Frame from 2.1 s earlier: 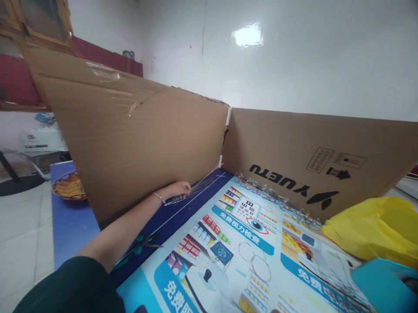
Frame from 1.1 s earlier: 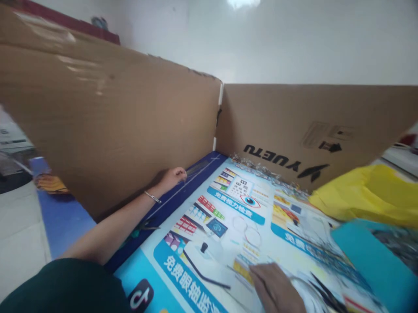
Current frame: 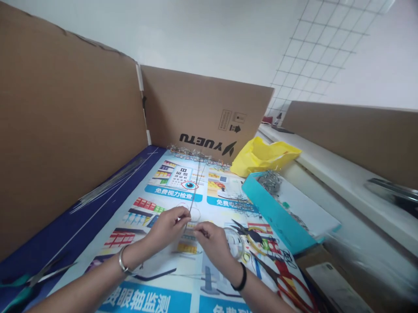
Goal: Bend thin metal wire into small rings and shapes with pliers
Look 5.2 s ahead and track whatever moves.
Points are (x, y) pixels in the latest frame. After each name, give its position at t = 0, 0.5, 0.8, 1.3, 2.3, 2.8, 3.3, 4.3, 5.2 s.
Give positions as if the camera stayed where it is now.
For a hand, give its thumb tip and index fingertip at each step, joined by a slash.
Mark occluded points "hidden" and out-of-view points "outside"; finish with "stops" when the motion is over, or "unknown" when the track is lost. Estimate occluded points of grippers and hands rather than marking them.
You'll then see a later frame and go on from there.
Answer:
bunch of thin straight metal wires: (195, 191) (198, 187) (198, 192) (200, 197) (184, 193) (195, 220) (197, 241) (199, 253) (201, 253)
red-handled scissors: (282, 283) (282, 283) (282, 283) (282, 283) (282, 286) (278, 278) (263, 278) (219, 276) (222, 267)
left hand: (189, 218)/(189, 221) (187, 219)/(188, 223) (187, 219)/(189, 222) (188, 222)/(192, 224) (187, 218)/(183, 222) (195, 249)/(190, 252) (198, 263)/(193, 263) (197, 272)/(196, 273) (203, 265)/(202, 270)
right hand: (198, 231)/(193, 233) (192, 226)/(188, 231) (192, 226)/(188, 231) (193, 227)/(191, 234) (284, 278)/(274, 268) (284, 285)/(274, 270) unknown

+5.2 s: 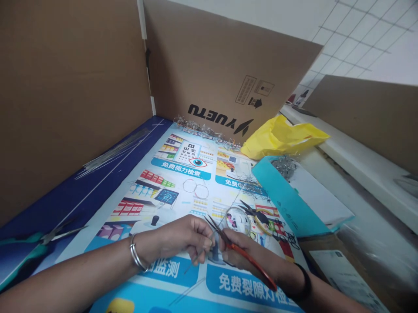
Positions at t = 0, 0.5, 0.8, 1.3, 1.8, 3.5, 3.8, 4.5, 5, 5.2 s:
bunch of thin straight metal wires: (214, 233) (212, 222) (212, 220) (211, 221) (211, 222) (200, 206) (203, 205) (203, 204) (201, 202) (199, 203)
red-handled scissors: (238, 250) (230, 234) (229, 232) (228, 234) (228, 235) hidden (273, 267) stops
left hand: (217, 245)/(215, 248) (209, 234)/(209, 233) (209, 232)/(209, 233) (208, 233)/(208, 232) (207, 238)/(207, 235) (187, 216)/(187, 221) (185, 213)/(188, 218) (182, 210)/(192, 212) (179, 205)/(180, 211) (181, 202)/(179, 207)
right hand: (223, 257)/(225, 255) (223, 247)/(220, 243) (222, 245)/(220, 243) (220, 243)/(219, 244) (217, 245)/(224, 249) unknown

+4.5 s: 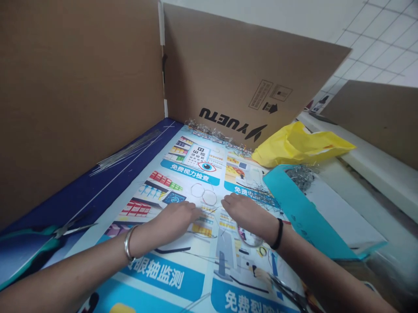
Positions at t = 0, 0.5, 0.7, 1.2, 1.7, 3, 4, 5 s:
bunch of thin straight metal wires: (210, 211) (208, 209) (207, 209) (206, 215) (217, 214) (189, 171) (191, 167) (177, 156)
left hand: (189, 216)/(199, 218) (186, 210)/(187, 216) (189, 207)/(186, 212) (188, 204)/(185, 211) (213, 214)/(215, 217) (192, 189)/(195, 191) (193, 191)/(196, 191) (186, 176)/(186, 178)
right hand: (230, 209)/(228, 210) (237, 211)/(228, 209) (234, 209)/(232, 213) (229, 206)/(230, 210) (229, 212)/(229, 218) (206, 221)/(205, 225) (216, 204)/(215, 208) (208, 183)/(208, 177)

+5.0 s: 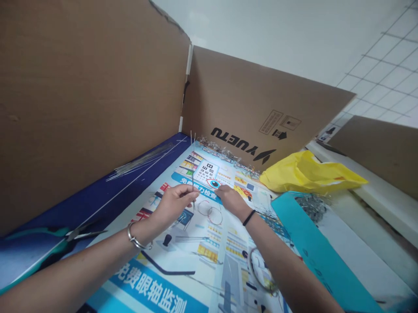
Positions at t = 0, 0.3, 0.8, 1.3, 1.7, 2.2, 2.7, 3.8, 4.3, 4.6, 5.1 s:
bunch of thin straight metal wires: (193, 172) (193, 171) (192, 172) (195, 174) (195, 176) (196, 176) (197, 179) (197, 181) (197, 181) (199, 180) (194, 177)
left hand: (200, 193)/(199, 195) (200, 193)/(199, 196) (199, 193)/(198, 195) (203, 200)/(202, 200) (203, 201)/(201, 201) (202, 202)/(202, 202) (204, 203)/(202, 204) (204, 205)/(202, 205) (204, 204)/(202, 205) (204, 204)/(202, 205) (202, 199)/(202, 202)
right hand: (216, 202)/(216, 196) (216, 199)/(216, 193) (218, 197)/(219, 193) (273, 258)/(276, 268) (270, 267)/(273, 280) (265, 287)/(265, 292) (259, 285)/(258, 291) (262, 302)/outside (257, 304)/(257, 312) (257, 308)/outside (272, 273)/(268, 281)

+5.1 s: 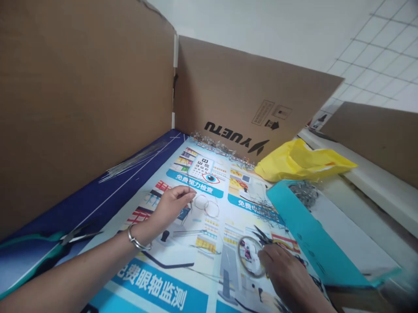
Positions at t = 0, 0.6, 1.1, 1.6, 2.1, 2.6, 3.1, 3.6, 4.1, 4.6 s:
bunch of thin straight metal wires: (188, 172) (172, 163) (156, 151) (164, 156) (171, 161) (198, 186) (207, 199) (207, 204) (210, 204) (189, 175)
left hand: (197, 194)/(197, 196) (186, 182)/(187, 183) (175, 171)/(176, 171) (181, 176)/(181, 177) (186, 181)/(186, 183) (201, 207)/(202, 208) (203, 219)/(206, 221) (203, 222)/(206, 225) (203, 220)/(205, 224) (191, 194)/(193, 196)
right hand: (269, 259)/(265, 267) (225, 198)/(227, 204) (223, 202)/(225, 209) (221, 215)/(224, 221) (219, 217)/(217, 222) (256, 240)/(254, 247) (268, 257)/(259, 261) (262, 253)/(262, 265) (258, 253)/(253, 259) (247, 251)/(244, 257)

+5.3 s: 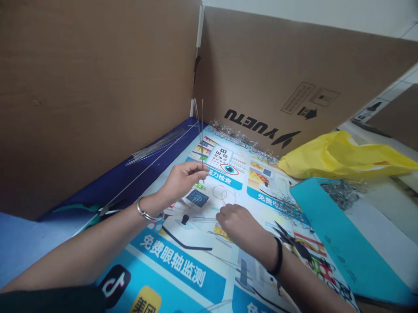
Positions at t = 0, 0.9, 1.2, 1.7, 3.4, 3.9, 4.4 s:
bunch of thin straight metal wires: (201, 143) (205, 151) (213, 164) (228, 187) (211, 208) (216, 226) (227, 252)
left hand: (207, 173)/(208, 173) (209, 179)/(211, 178) (217, 193)/(219, 195) (229, 220)/(230, 222) (214, 244)/(212, 249) (221, 265)/(216, 263) (220, 301)/(217, 297)
right hand: (223, 221)/(223, 225) (226, 221)/(224, 227) (232, 228)/(229, 231) (230, 230)/(228, 234) unknown

